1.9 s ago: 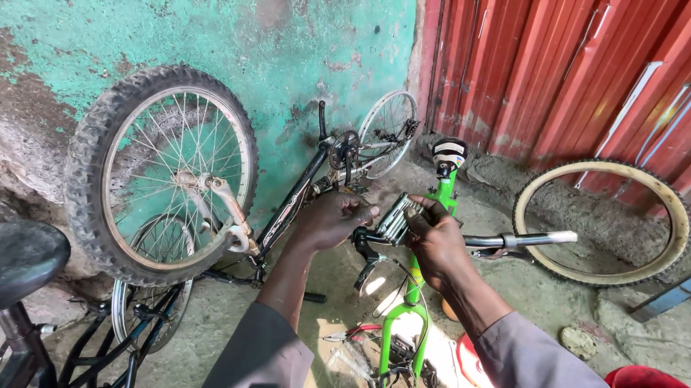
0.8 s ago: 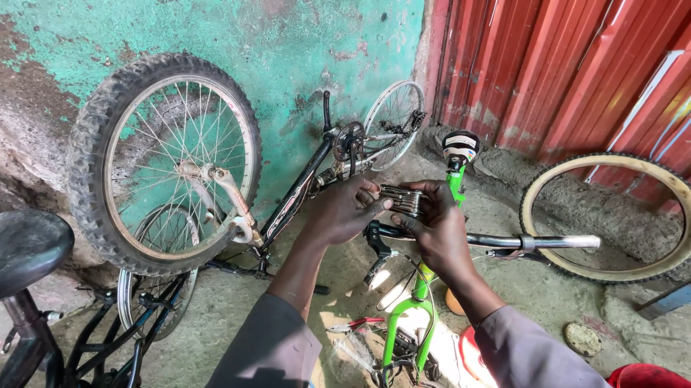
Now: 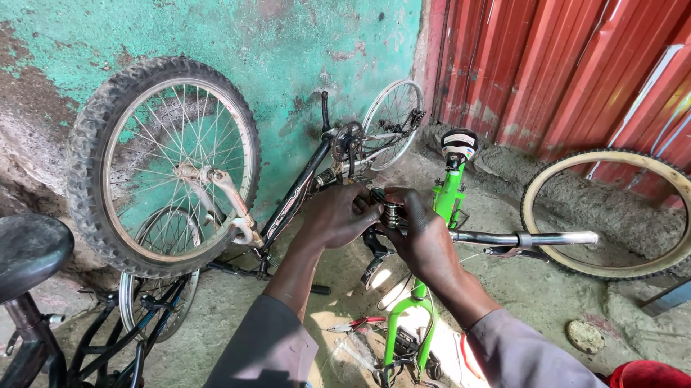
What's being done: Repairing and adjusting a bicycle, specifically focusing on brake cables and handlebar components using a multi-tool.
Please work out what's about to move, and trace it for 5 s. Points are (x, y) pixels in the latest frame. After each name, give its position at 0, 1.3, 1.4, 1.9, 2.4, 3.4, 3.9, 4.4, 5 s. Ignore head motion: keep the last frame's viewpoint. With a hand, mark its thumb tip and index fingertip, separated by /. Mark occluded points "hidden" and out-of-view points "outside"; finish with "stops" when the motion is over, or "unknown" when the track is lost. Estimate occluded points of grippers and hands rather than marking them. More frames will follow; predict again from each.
folding hex key multi-tool: (391, 211) (390, 213) (390, 202) (396, 205) (389, 204) (375, 193) (375, 194) (382, 194) (381, 195)
left hand: (377, 210)/(365, 205) (372, 213)/(364, 208) (369, 210)/(364, 207) (380, 197)/(379, 196) (377, 171)/(374, 202) (371, 202)/(359, 181) (368, 200)/(366, 174) (372, 202)/(368, 181) (376, 204)/(370, 182)
right hand: (381, 226)/(392, 198) (384, 228)/(391, 198) (387, 223)/(395, 190) (423, 185)/(402, 190) (410, 184)/(392, 198) (385, 187)/(371, 182) (382, 184)/(377, 179) (389, 185)/(382, 185) (390, 184)/(381, 185)

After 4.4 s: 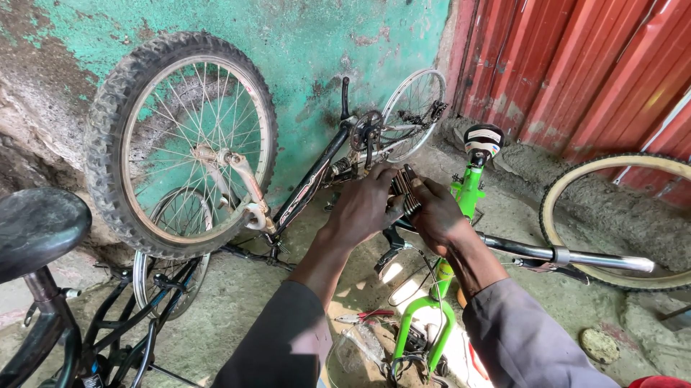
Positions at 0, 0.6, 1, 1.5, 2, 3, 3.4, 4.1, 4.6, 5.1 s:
folding hex key multi-tool: (406, 189) (406, 190) (402, 193) (403, 196) (406, 206) (427, 204) (443, 283) (417, 267) (428, 272) (468, 286)
green bicycle frame with handlebar: (464, 210) (464, 210) (464, 210) (464, 210) (464, 210) (464, 210) (460, 232) (463, 237) (465, 240) (472, 240)
left hand: (396, 196)/(392, 173) (399, 199)/(394, 175) (396, 205)/(392, 181) (395, 194)/(389, 183) (386, 181)/(386, 191) (378, 194)/(384, 192) (359, 238)/(380, 233) (372, 240)/(390, 236) (385, 243)/(397, 238) (415, 250)/(432, 246)
right hand: (415, 179)/(407, 178) (417, 178)/(407, 178) (414, 177)/(402, 183) (410, 183)/(401, 186) (405, 176)/(394, 195) (417, 209)/(412, 188) (428, 258)/(423, 258) (399, 267)/(403, 252) (419, 277)/(421, 264) (468, 296)/(466, 294)

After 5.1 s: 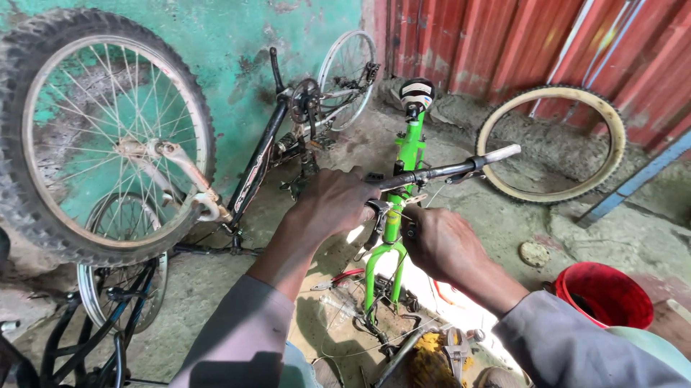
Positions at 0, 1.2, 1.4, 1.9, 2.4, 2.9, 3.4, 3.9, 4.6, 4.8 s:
folding hex key multi-tool: (410, 226) (413, 228) (413, 228) (411, 226) (404, 219) (476, 213) (404, 236) (397, 235) stops
green bicycle frame with handlebar: (399, 179) (402, 178) (404, 178) (404, 176) (405, 176) (385, 185) (402, 178) (408, 177) (412, 176) (414, 176)
left hand: (359, 205)/(374, 199) (365, 205)/(380, 195) (366, 209)/(379, 194) (364, 201)/(384, 196) (356, 198)/(375, 192) (346, 207)/(359, 196) (335, 212)/(348, 206) (337, 213)/(347, 206) stops
right hand: (411, 235)/(410, 235) (416, 235)/(412, 236) (416, 233)/(414, 233) (413, 233)/(413, 232) (405, 214)/(412, 223) (474, 235)/(478, 222) (388, 242)/(390, 217) (380, 241)/(381, 218) (379, 241)/(378, 214) (384, 239)/(384, 217)

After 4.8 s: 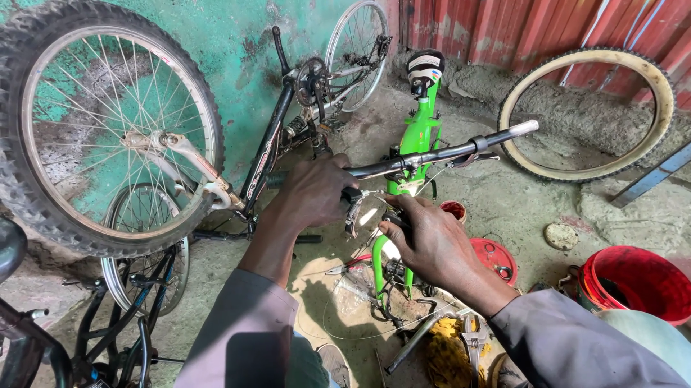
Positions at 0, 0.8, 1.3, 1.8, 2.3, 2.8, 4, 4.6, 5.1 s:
folding hex key multi-tool: (395, 220) (393, 229) (392, 250) (407, 280) hidden hidden hidden hidden hidden
green bicycle frame with handlebar: (411, 156) (408, 155) (402, 156) (397, 153) (423, 161) (419, 160) (407, 165) (416, 163) (419, 173)
left hand: (336, 203)/(350, 193) (339, 202)/(346, 189) (327, 203)/(335, 170) (313, 202)/(317, 166) (312, 181)/(311, 172) (302, 187)/(303, 174) (297, 171)/(295, 166) (313, 123)/(342, 133) (399, 133)/(408, 152)
right hand: (383, 224)/(384, 201) (381, 236)/(390, 224) (390, 273)/(393, 239) (409, 282)/(418, 295) (488, 166)/(507, 178) (505, 150)/(504, 169) (466, 188)/(476, 161) (463, 183)/(486, 191) (422, 290)/(431, 278)

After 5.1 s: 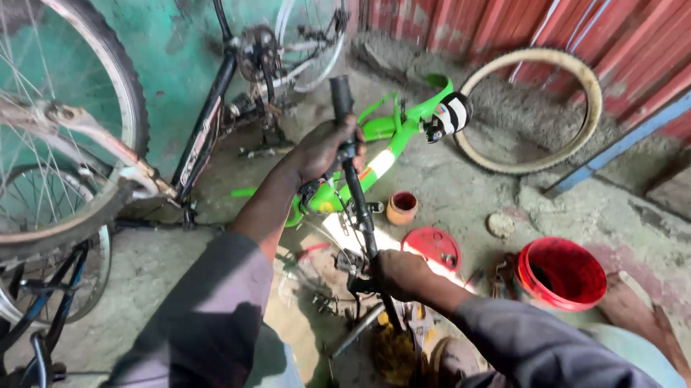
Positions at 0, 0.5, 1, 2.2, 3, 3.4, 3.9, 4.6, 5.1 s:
folding hex key multi-tool: hidden hidden hidden (373, 169) (346, 178) (353, 162) (340, 178) (354, 164) (350, 163)
green bicycle frame with handlebar: (373, 164) (355, 188) (349, 197) (327, 131) stops
left hand: (352, 119)/(361, 141) (336, 217)/(331, 229) (342, 224)/(336, 224) (349, 157)/(370, 158) (332, 144)/(343, 154) (352, 148)/(352, 147) (340, 164)/(318, 162) (325, 148)/(323, 138) (347, 167)/(328, 130)
right hand: (372, 286)/(382, 273) (331, 303)/(334, 307) (391, 302)/(404, 304) (366, 186)/(379, 163) (346, 193)/(342, 155) (350, 186)/(351, 134) (350, 184)/(344, 159) (356, 176)/(354, 165) (363, 174)/(360, 158)

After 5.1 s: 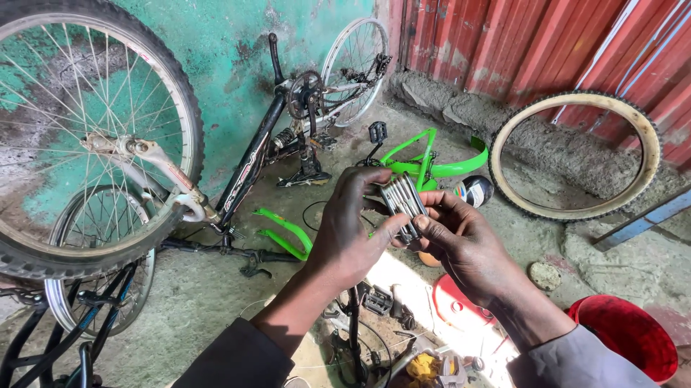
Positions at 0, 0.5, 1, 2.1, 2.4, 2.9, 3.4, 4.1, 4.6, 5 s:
folding hex key multi-tool: (404, 207) (384, 214) (388, 221) (408, 207) (405, 203) (408, 205) (398, 203) (406, 223) (400, 197) (405, 201)
left hand: (402, 211)/(386, 175) (356, 185)/(394, 194) (369, 186)/(396, 201) (381, 171)/(396, 201) (359, 162)/(394, 189) (387, 168)/(403, 192) (385, 188)/(387, 194) (393, 198)/(402, 210) (381, 172)/(394, 184) (392, 173)/(395, 186)
right hand: (416, 218)/(412, 201) (386, 256)/(410, 200) (384, 253)/(390, 208) (442, 182)/(408, 203) (451, 168)/(408, 193) (444, 153)/(412, 188) (383, 229)/(413, 175) (422, 200)/(416, 205) (414, 208)/(434, 170) (381, 235)/(405, 191)

